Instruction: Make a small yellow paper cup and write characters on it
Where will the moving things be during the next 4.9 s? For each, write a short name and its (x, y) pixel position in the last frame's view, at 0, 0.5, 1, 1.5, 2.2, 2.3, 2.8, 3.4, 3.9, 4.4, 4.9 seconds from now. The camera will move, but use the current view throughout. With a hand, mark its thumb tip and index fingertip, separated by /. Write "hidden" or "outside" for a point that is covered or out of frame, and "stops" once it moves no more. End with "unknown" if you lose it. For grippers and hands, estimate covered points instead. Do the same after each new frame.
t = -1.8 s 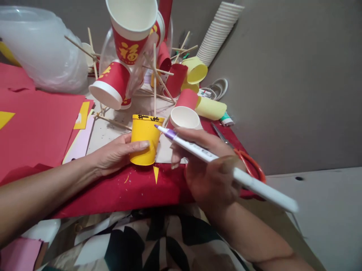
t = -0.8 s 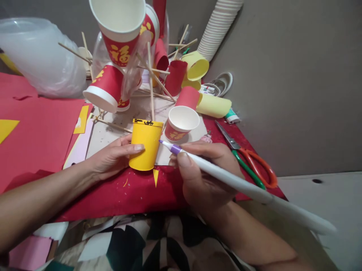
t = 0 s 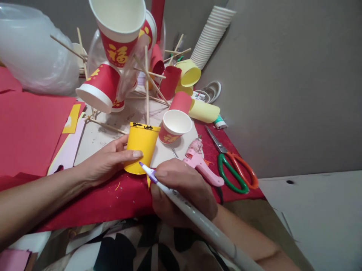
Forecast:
white marker with purple tip: (195, 217) (202, 203) (194, 199) (193, 199) (192, 197) (192, 197) (196, 200) (190, 201) (189, 199) (193, 198) (195, 197)
right hand: (157, 185)/(156, 183) (158, 160)/(158, 165) (155, 160)/(155, 163) (153, 159)/(154, 162) (155, 159)/(153, 161) (154, 160)/(154, 162) (158, 161)/(158, 165) (151, 161)/(151, 164) (151, 160)/(151, 164) (155, 158)/(154, 163) (158, 157)/(157, 162)

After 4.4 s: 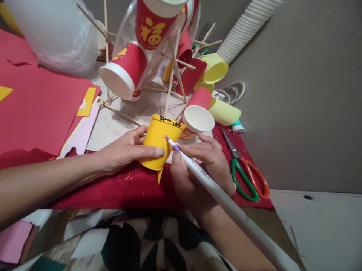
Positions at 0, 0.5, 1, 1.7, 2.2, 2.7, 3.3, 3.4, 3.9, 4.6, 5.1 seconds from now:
white marker with purple tip: (222, 197) (225, 197) (229, 196) (231, 195) (230, 195) (226, 196) (222, 200) (221, 200) (209, 198) (203, 199) (200, 200)
left hand: (167, 152)/(165, 134) (168, 151)/(165, 133) (168, 151)/(166, 133) (166, 155)/(166, 132) (164, 155)/(166, 131) (165, 157)/(168, 129) (163, 159)/(168, 129) (164, 159)/(168, 128) (163, 161)/(166, 130) stops
right hand: (177, 150)/(178, 155) (180, 150)/(182, 155) (182, 148)/(183, 154) (182, 149)/(185, 152) (182, 149)/(184, 154) (180, 151)/(178, 158) (174, 154)/(176, 160) (174, 155)/(177, 160) (169, 156)/(167, 161) (168, 156)/(167, 163) (164, 157)/(164, 164)

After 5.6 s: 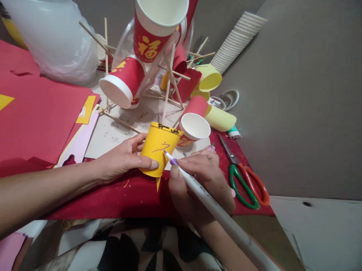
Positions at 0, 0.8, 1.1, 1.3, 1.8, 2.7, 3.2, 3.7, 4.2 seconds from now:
white marker with purple tip: (216, 209) (215, 208) (215, 210) (216, 211) (217, 213) (226, 204) (226, 208) (219, 208) (225, 214)
left hand: (162, 166)/(163, 137) (161, 168)/(165, 135) (162, 168)/(165, 136) (162, 169)/(165, 137) (162, 167)/(164, 139) (163, 163)/(166, 140) (161, 163)/(170, 142) (161, 165)/(167, 140) (162, 165)/(167, 142)
right hand: (176, 165)/(179, 169) (174, 163)/(174, 167) (172, 165)/(173, 170) (173, 166)/(174, 173) (169, 173)/(168, 177) (184, 165)/(186, 162) (180, 163)/(184, 168) (176, 162)/(179, 169) (175, 168)/(178, 175)

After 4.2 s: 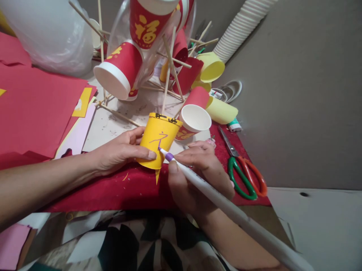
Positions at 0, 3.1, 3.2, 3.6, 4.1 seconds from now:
white marker with purple tip: (224, 204) hidden hidden (234, 192) (230, 191)
left hand: (160, 157)/(166, 134) (163, 159)/(166, 138) (163, 160)/(165, 139) (162, 160)/(167, 141) (162, 161)/(168, 141)

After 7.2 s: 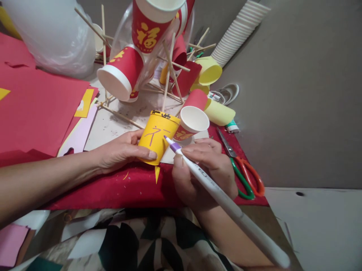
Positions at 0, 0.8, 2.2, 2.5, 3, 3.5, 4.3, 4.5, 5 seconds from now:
white marker with purple tip: (219, 196) (216, 191) (208, 226) (218, 201) (214, 195) (216, 195) (216, 194) (216, 193) (224, 192)
right hand: (178, 155)/(179, 159) (177, 152)/(179, 155) (180, 191)/(185, 203) (179, 163)/(181, 163) (175, 156)/(178, 158) (175, 157)/(177, 160) (175, 157)/(178, 157) (175, 156)/(178, 157) (182, 152)/(182, 155)

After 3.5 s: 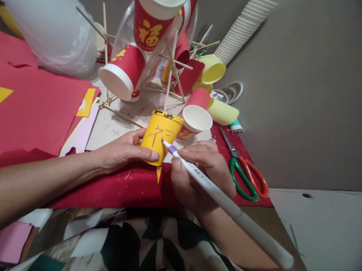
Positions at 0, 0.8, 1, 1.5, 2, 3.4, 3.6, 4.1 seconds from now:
white marker with purple tip: (219, 196) (220, 195) (220, 194) (228, 193) (231, 190) (220, 197) (222, 199) (229, 197)
right hand: (178, 157)/(180, 160) (177, 157)/(180, 157) (178, 156)/(180, 158) (184, 152)/(185, 155) (186, 150)/(184, 152) (177, 158)/(178, 160) (177, 160)/(178, 162) (179, 160)/(183, 161)

